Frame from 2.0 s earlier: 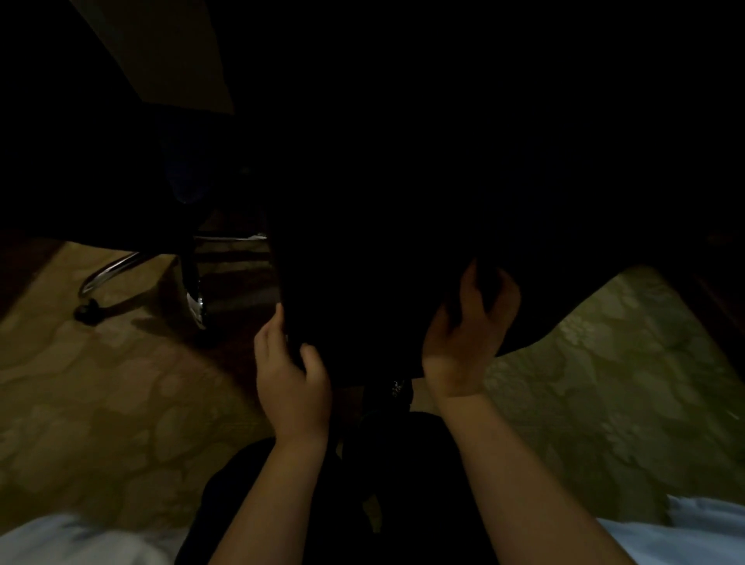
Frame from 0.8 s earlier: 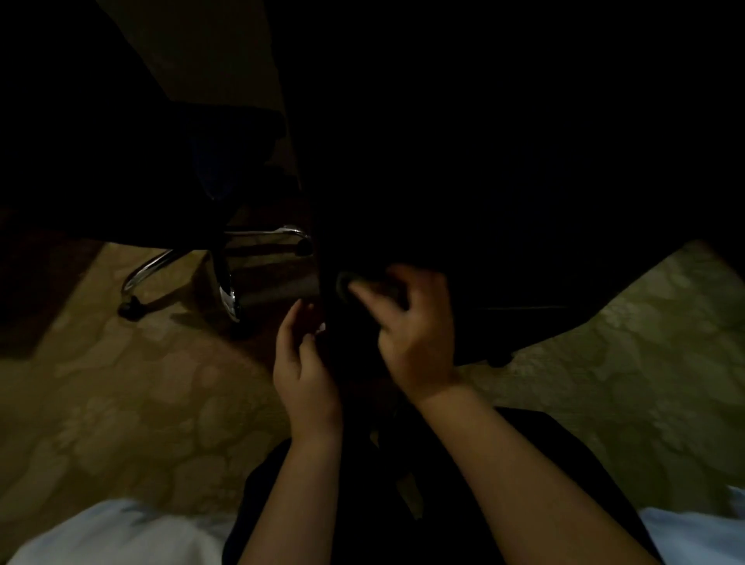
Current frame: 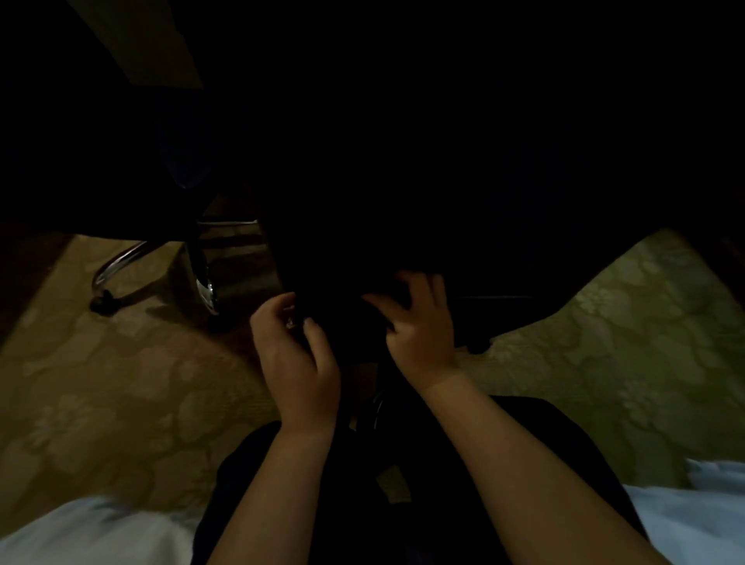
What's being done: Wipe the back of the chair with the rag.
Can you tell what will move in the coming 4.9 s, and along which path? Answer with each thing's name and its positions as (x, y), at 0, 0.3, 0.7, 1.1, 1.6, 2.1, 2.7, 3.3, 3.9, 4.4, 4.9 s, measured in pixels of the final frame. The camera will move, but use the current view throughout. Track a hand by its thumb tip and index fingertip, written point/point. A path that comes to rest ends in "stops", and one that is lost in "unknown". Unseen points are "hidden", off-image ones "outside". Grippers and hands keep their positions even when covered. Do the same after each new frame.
black office chair with pink trim: (454, 163) (452, 156) (466, 155) (466, 159) (456, 164) (449, 167) (448, 163) (443, 178) (451, 170) stops
dark olive rag: (384, 301) (443, 297) (393, 326) (407, 329) (385, 330) (415, 293) (436, 293) (522, 280) (532, 283) (522, 287) (505, 294)
left hand: (308, 316)/(294, 294) (337, 316)/(327, 292) (387, 345)/(376, 287) (408, 360)/(387, 301) (365, 337)/(367, 314) (380, 329)/(365, 277) (372, 326)/(351, 268) (357, 313)/(320, 259) (393, 321)/(365, 265) (395, 323)/(369, 267) (402, 323)/(364, 271)
right hand: (385, 303)/(370, 283) (417, 312)/(426, 265) (408, 354)/(387, 299) (407, 327)/(422, 295) (381, 351)/(383, 300) (400, 292)/(400, 269) (413, 298)/(429, 267) (495, 273)/(520, 249) (500, 278)/(525, 256) (506, 296)/(508, 264) (506, 299)/(499, 274)

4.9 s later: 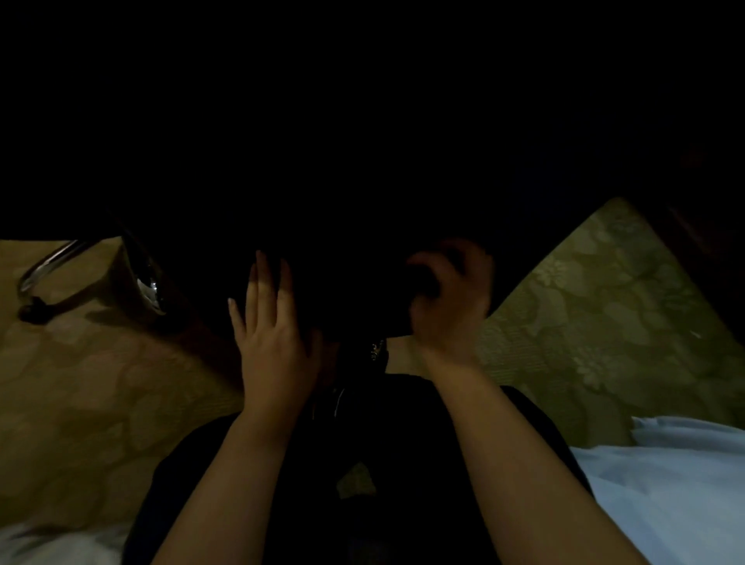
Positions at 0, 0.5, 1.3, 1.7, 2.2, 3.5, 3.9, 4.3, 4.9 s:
black office chair with pink trim: (367, 146) (371, 146) (362, 150) (358, 152) (358, 160) (360, 168) (360, 166) (362, 160) (369, 138)
dark olive rag: (433, 275) (396, 274) (529, 276) (508, 278) (530, 270) (495, 300) (533, 269) (521, 264) (474, 274)
left hand: (325, 314)/(280, 260) (305, 329)/(262, 262) (352, 333)/(324, 265) (348, 336)/(330, 276) (352, 336)/(333, 279) (355, 338)/(342, 279) (358, 338)/(344, 280) (357, 340)/(345, 282) (360, 304)/(351, 244)
right hand: (435, 280)/(426, 255) (388, 286)/(380, 267) (514, 287)/(519, 259) (498, 279)/(503, 252) (511, 264)/(532, 254) (494, 292)/(497, 282) (515, 279)/(538, 254) (502, 276)/(519, 246) (465, 280)/(481, 249)

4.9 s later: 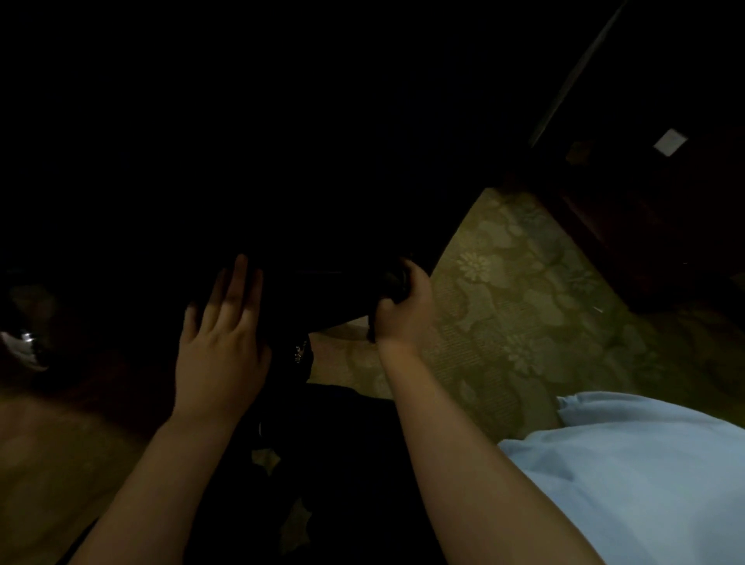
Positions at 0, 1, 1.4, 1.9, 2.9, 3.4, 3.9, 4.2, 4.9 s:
black office chair with pink trim: (256, 151) (261, 8) (261, 87) (272, 124) (276, 185) (261, 193) (254, 188) stops
dark olive rag: (392, 288) (372, 242) (405, 277) (396, 286) (370, 276) (358, 271) (346, 273) (351, 232) (337, 244)
left hand: (270, 336)/(250, 272) (219, 289)/(211, 236) (222, 316)/(194, 265) (257, 308)/(217, 262) (277, 305)/(249, 268) (272, 300)/(241, 261) (271, 299)/(244, 259) (265, 288)/(241, 256) (258, 293)/(237, 266)
right hand: (384, 295)/(396, 260) (350, 239)/(373, 205) (387, 273)/(415, 256) (377, 283)/(403, 263) unknown

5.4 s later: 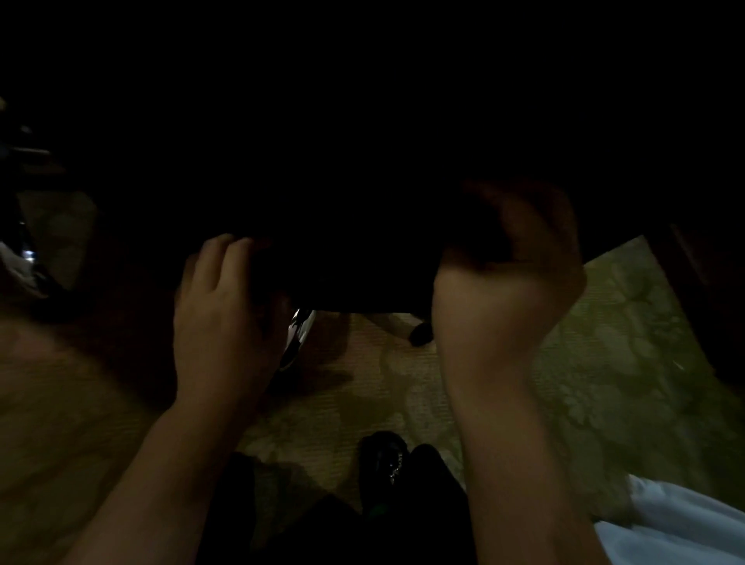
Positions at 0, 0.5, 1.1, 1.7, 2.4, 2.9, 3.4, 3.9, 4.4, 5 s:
black office chair with pink trim: (361, 122) (363, 120) (358, 115) (370, 106) (387, 103) (416, 107) (430, 106) (423, 117) (423, 121) (414, 125)
dark olive rag: (483, 231) (458, 239) (404, 278) (422, 228) (413, 253) (413, 223) (340, 277) (238, 316) (232, 320) (215, 285)
left hand: (278, 292)/(255, 240) (177, 260)/(117, 230) (162, 251)/(69, 175) (158, 237)/(84, 181) (121, 241)/(124, 212) (184, 248)/(188, 251) (181, 236)/(210, 253) (137, 237)/(215, 265) (140, 227)/(218, 265) (152, 229)/(198, 264)
right hand: (463, 220)/(454, 192) (434, 230)/(435, 198) (393, 266)/(388, 239) (405, 221)/(407, 182) (393, 234)/(393, 206) (404, 206)/(412, 164) (357, 269)/(353, 222) (272, 327)/(241, 286) (270, 311)/(241, 270) (268, 288)/(240, 245)

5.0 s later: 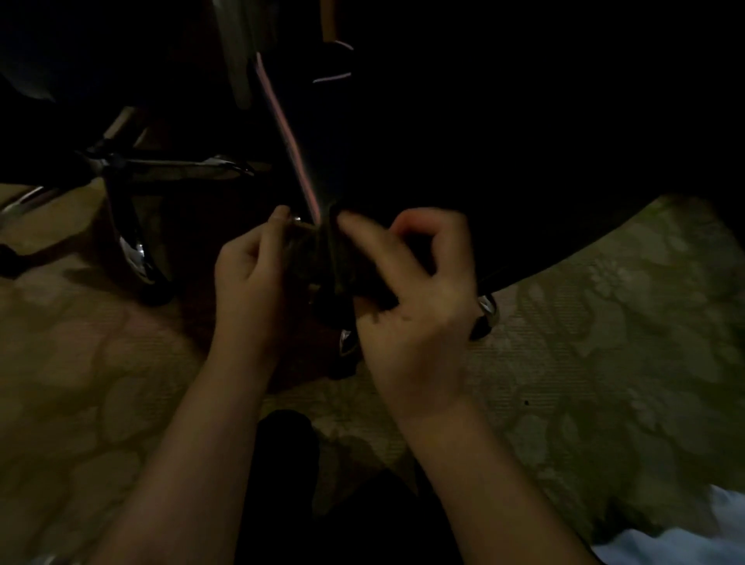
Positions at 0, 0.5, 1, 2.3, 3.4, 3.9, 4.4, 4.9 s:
black office chair with pink trim: (506, 117) (500, 139) (479, 141) (449, 137) (479, 155) (483, 149) (479, 149) (474, 150)
dark olive rag: (332, 256) (360, 296) (389, 310) (439, 278) (582, 258) (641, 266) (578, 273) (566, 274)
left hand: (287, 211)/(320, 239) (314, 228)/(330, 241) (320, 240)/(305, 247) (335, 263)/(310, 235) (441, 303)/(419, 262) (424, 302)/(422, 257) (431, 301)/(422, 256) (418, 300)/(415, 260)
right hand: (370, 260)/(355, 222) (384, 297)/(364, 269) (398, 313)/(379, 285) (445, 279)/(441, 248) (553, 274)/(560, 240) (623, 236)/(670, 222) (566, 250)/(576, 252) (542, 261)/(571, 252)

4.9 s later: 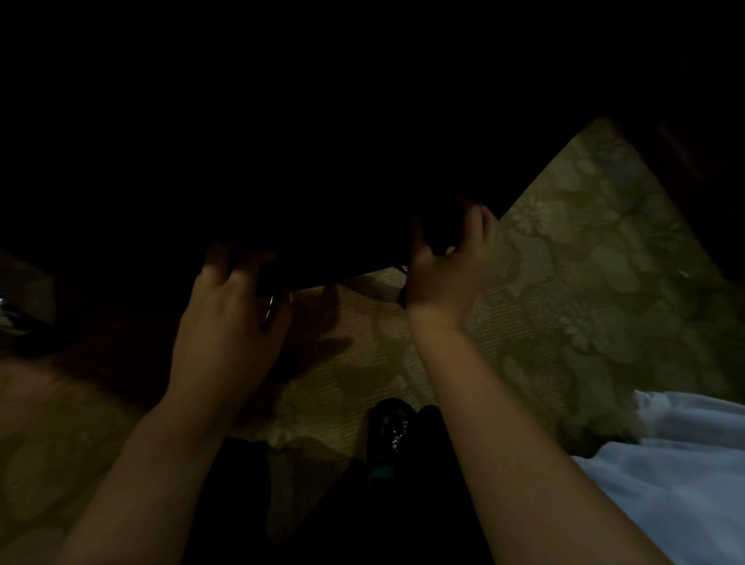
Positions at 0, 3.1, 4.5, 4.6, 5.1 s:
black office chair with pink trim: (297, 105) (269, 142) (301, 145) (304, 142) (300, 126)
dark olive rag: (442, 231) (365, 289) (195, 380) (211, 363) (165, 344)
left hand: (284, 297)/(268, 251) (97, 284)/(62, 274) (192, 321)/(173, 308) (186, 320)/(189, 312) (116, 342)/(100, 299)
right hand: (415, 222)/(444, 205) (361, 271)/(369, 256) (190, 377)/(211, 335) (205, 363)/(228, 323) (186, 414)/(195, 324)

